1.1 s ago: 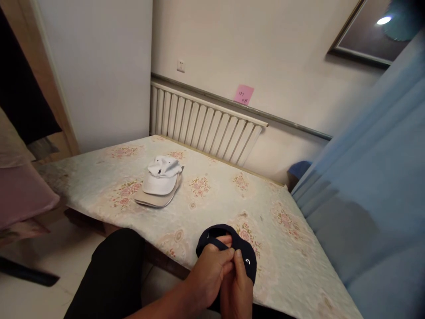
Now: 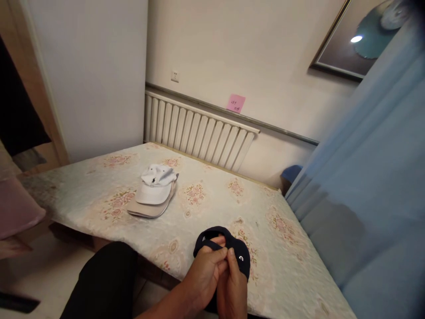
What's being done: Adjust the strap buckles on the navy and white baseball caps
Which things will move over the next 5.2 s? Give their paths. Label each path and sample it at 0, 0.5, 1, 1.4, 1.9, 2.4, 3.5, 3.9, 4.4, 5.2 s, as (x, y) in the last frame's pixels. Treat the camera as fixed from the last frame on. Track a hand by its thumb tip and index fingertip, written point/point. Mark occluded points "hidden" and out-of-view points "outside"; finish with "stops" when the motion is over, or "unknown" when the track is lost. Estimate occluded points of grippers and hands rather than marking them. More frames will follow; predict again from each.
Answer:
navy baseball cap: (222, 246) (217, 246) (217, 243) (216, 244) (212, 249) (213, 245) (216, 250) (228, 249) (222, 250) (227, 251)
left hand: (228, 250)/(223, 239) (224, 250)/(218, 240) (222, 249)/(217, 241) (222, 249)/(218, 246) (224, 249)/(218, 250) (218, 245)/(213, 239) (219, 246)/(216, 241) (214, 241)/(213, 229) (216, 247)/(220, 241) (216, 248)/(220, 244)
right hand: (230, 248)/(219, 245) (228, 249)/(216, 248) (227, 247)/(212, 256) (225, 247)/(214, 251) (227, 250)/(211, 245) (227, 252)/(213, 253) (232, 254)/(218, 252) (245, 249)/(236, 238) (237, 255)/(225, 250) (240, 254)/(226, 247)

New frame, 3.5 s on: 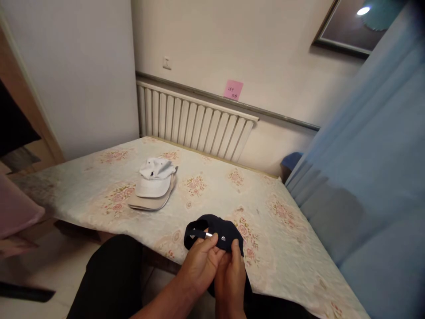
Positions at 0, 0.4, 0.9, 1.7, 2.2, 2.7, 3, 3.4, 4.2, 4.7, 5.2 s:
navy baseball cap: (216, 237) (229, 236) (223, 238) (228, 238) (229, 237) (227, 242) (228, 239) (227, 241) (230, 239) (231, 237) (223, 241)
left hand: (219, 234)/(217, 229) (215, 230)/(213, 218) (217, 235)/(220, 229) (217, 236)/(221, 232) (217, 237)/(219, 234) (224, 245)/(213, 254) (221, 243)/(210, 248) (221, 242)/(213, 248) (212, 233)/(211, 230) (205, 226)/(212, 221) (213, 236)/(216, 229)
right hand: (233, 240)/(219, 239) (246, 236)/(237, 226) (238, 242)/(226, 237) (240, 240)/(227, 235) (238, 241)/(227, 236) (229, 245)/(213, 248) (230, 243)/(214, 243) (228, 246)/(215, 245) (237, 243)/(228, 234) (241, 243)/(236, 232) (238, 243)/(230, 231)

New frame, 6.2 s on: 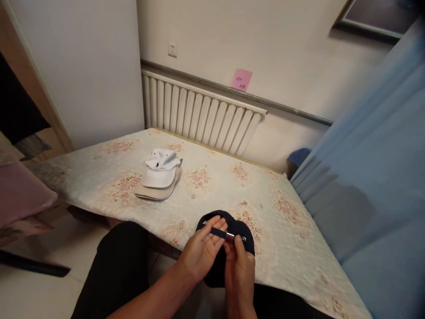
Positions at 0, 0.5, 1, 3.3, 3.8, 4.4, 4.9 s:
navy baseball cap: (226, 239) (228, 233) (229, 233) (241, 248) (239, 247) (249, 242) (247, 243)
left hand: (212, 222)/(218, 216) (202, 216)/(206, 212) (206, 218)/(209, 213) unknown
right hand: (236, 233)/(227, 233) (246, 234)/(246, 232) (250, 233)/(243, 227) (263, 234)/(263, 236) (263, 236)/(263, 237) (261, 237)/(258, 236) (248, 245)/(250, 238)

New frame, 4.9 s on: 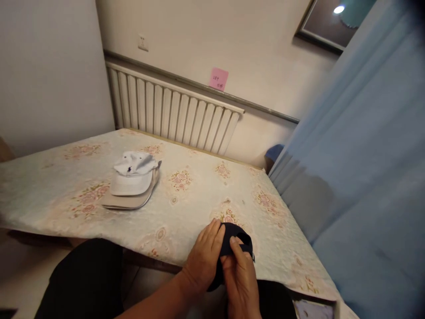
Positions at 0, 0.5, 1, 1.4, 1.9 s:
left hand: (218, 246)/(226, 226) (199, 248)/(208, 227) (195, 250)/(201, 245) (200, 251)/(207, 248) (194, 259)/(198, 243)
right hand: (229, 247)/(231, 238) (238, 235)/(232, 234) (239, 237)/(236, 232) (212, 243)/(210, 244) (252, 239)/(242, 230)

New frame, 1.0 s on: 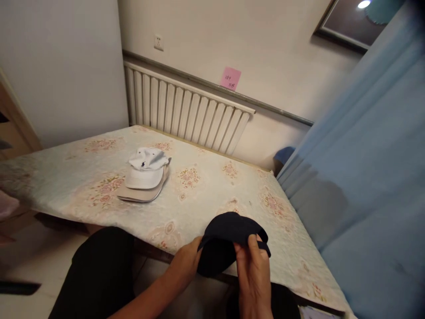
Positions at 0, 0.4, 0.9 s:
right hand: (248, 235)/(245, 231) (221, 239)/(218, 241) (261, 238)/(250, 230)

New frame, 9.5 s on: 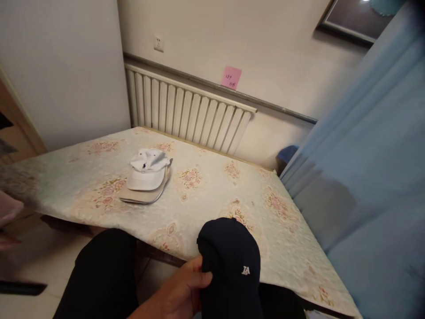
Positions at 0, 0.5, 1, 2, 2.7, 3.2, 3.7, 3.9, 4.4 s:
navy baseball cap: (230, 263) (224, 237) (238, 223) (246, 182) (248, 186) stops
left hand: (216, 281)/(226, 258) (213, 249)/(221, 233) (210, 221)/(211, 226) (198, 219)/(203, 212) (199, 218)/(204, 211) (200, 218)/(204, 211) (200, 218)/(204, 211) (200, 218)/(204, 211) (201, 221)/(203, 213)

